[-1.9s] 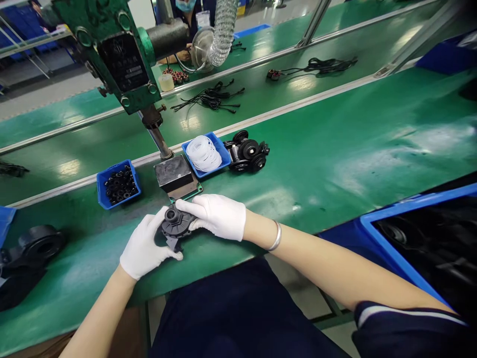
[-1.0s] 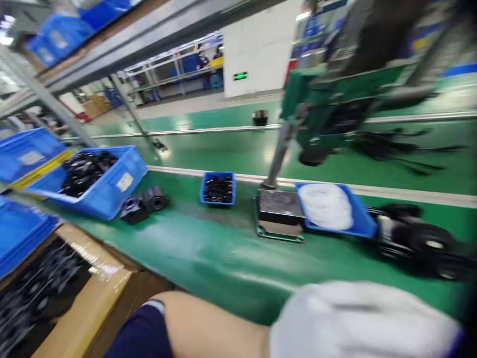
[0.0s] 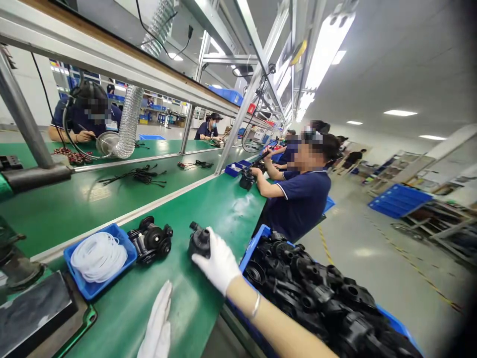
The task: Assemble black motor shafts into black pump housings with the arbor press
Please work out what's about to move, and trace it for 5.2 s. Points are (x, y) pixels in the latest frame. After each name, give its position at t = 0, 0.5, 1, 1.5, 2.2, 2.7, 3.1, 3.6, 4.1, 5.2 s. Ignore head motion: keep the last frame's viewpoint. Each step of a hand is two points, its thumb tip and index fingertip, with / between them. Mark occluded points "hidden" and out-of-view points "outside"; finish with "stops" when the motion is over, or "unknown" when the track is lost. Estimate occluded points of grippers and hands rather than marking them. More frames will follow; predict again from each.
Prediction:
black pump housing: (200, 242) (231, 179) (231, 179) (231, 179) (231, 179) (231, 179) (231, 179) (231, 179) (231, 179) hidden
motor shaft with black disc: hidden hidden hidden hidden (143, 292) outside outside outside outside outside
left hand: (165, 312)/(167, 282) (168, 315)/(175, 290) (169, 318)/(173, 288) (170, 317)/(174, 289) (140, 309)/(143, 284) outside outside outside outside outside
right hand: (198, 255)/(209, 227) (196, 227)/(199, 218) (150, 221)/(154, 218) unknown

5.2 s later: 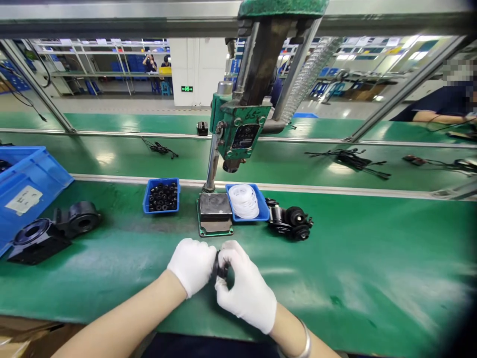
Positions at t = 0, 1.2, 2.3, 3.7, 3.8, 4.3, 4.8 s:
motor shaft with black disc: (221, 266) (221, 240) (228, 232) (227, 232) (228, 232) (224, 233) (229, 233)
small black bushing: hidden hidden hidden (194, 224) (194, 221) (202, 222) (206, 222)
left hand: (209, 259)/(207, 264) (212, 234)/(210, 237) (175, 183)/(175, 180) (195, 211)/(195, 218) (189, 207)/(193, 214) (197, 212)/(201, 215) (203, 234)/(201, 213)
right hand: (224, 278)/(222, 270) (232, 249)/(230, 244) (234, 237)/(239, 231) (234, 238)/(239, 229) (234, 238)/(239, 230) (234, 241)/(235, 231) (238, 244)/(244, 235)

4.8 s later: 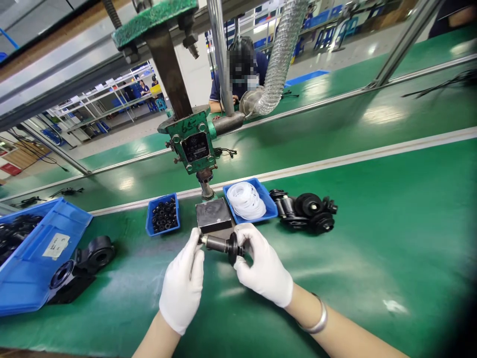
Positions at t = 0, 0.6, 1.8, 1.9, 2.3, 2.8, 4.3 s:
black pump housing: (98, 254) (98, 254) (98, 254) (98, 254) (98, 254) (98, 254) (123, 272)
left hand: (199, 253)/(195, 230) (198, 240)/(200, 236) (202, 241)/(200, 222) (202, 241)/(200, 222) (213, 248)/(206, 241) (208, 241)/(207, 249) (140, 260)/(128, 247)
right hand: (240, 258)/(240, 248) (237, 256)/(240, 245) (237, 254)/(243, 243) (235, 252)/(243, 242) (234, 250)/(242, 239) (238, 256)/(245, 247) unknown

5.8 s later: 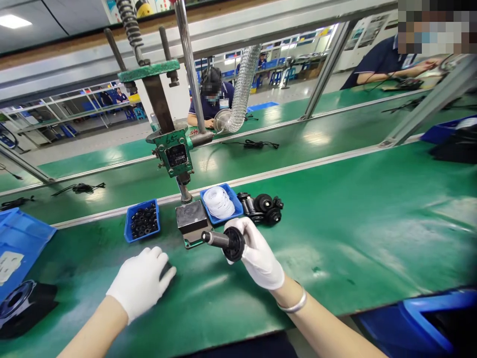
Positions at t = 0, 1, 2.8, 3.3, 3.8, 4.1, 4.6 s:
motor shaft with black disc: (227, 242) (222, 293) (231, 292) (233, 270) (224, 261) stops
black pump housing: (158, 272) (192, 292) (149, 294) (165, 293) (179, 295) (187, 284) (167, 268)
small black bushing: (206, 237) hidden (201, 292) (210, 261) (204, 251) stops
left hand: (171, 269)/(165, 271) (184, 295)/(188, 278) (128, 261)/(146, 256) (149, 261)/(167, 259) (164, 261)/(172, 264) (170, 261)/(179, 254) (175, 269)/(176, 263)
right hand: (238, 243)/(239, 235) (233, 307)/(233, 287) (236, 299)/(250, 287) (245, 266)/(247, 267) (236, 259)/(235, 258) (232, 254)/(232, 255) (233, 255)/(231, 255)

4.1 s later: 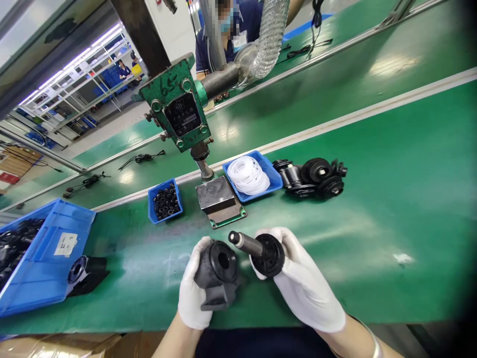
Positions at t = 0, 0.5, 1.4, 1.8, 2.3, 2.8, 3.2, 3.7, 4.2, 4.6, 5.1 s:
motor shaft with black disc: (259, 251) (259, 254) (268, 255) (247, 254) (179, 259) (177, 226) (219, 229) (222, 232) (220, 234) stops
black pump housing: (218, 272) (194, 255) (153, 260) (153, 255) (170, 281) (161, 250) stops
small black bushing: (234, 238) (235, 240) (243, 242) (223, 241) (163, 246) (164, 215) (204, 218) (205, 221) stops
small dark ring bushing: hidden hidden (193, 256) (193, 256) hidden hidden hidden hidden (176, 287) (179, 284) (163, 265)
left hand: (196, 250)/(206, 240) (203, 256)/(203, 250) (131, 256)/(143, 242) (145, 251)/(150, 235) (148, 256)/(159, 248) (154, 243)/(154, 229) (197, 279)/(194, 262) (189, 271)/(193, 261) (179, 285)/(183, 276) (186, 286)/(184, 276) (141, 241)/(138, 240)
right hand: (277, 253)/(274, 248) (278, 254)/(273, 249) (284, 255)/(283, 250) (265, 254)/(260, 247) (191, 258)/(192, 257) (183, 227)/(189, 223) (230, 228)/(231, 221) (233, 233)/(234, 226) (230, 234)/(231, 228) stops

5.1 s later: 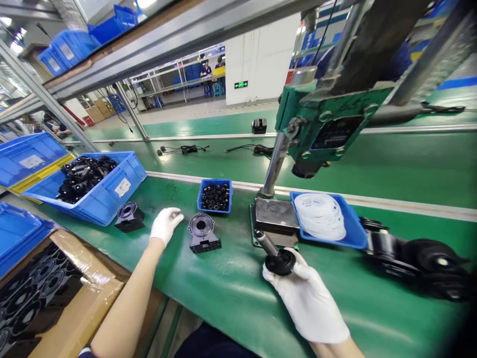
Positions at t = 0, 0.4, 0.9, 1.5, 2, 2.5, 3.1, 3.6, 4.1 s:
motor shaft with black disc: (275, 256) (272, 261) (283, 274) (297, 294) (290, 323) (278, 302) (274, 298) (282, 314) (275, 284)
black pump housing: (203, 232) (204, 233) (233, 257) (239, 274) (235, 274) (235, 276) (235, 278) (255, 296) (265, 285)
small black bushing: (260, 236) (252, 243) (264, 255) (278, 276) (263, 310) (253, 281) hidden hidden hidden
small dark ring bushing: (200, 247) (192, 231) (184, 216) stops
left hand: (183, 216)/(180, 214) (194, 226)/(197, 215) (234, 274)/(230, 232) (214, 264)/(222, 242) (215, 242)/(224, 240) unknown
right hand: (292, 261)/(288, 253) (290, 267)/(287, 262) (309, 285)/(298, 274) (335, 310)/(307, 287) (325, 340)/(305, 321) (310, 315)/(293, 302) (289, 320)/(301, 308) (286, 335)/(292, 317) (265, 293)/(257, 263)

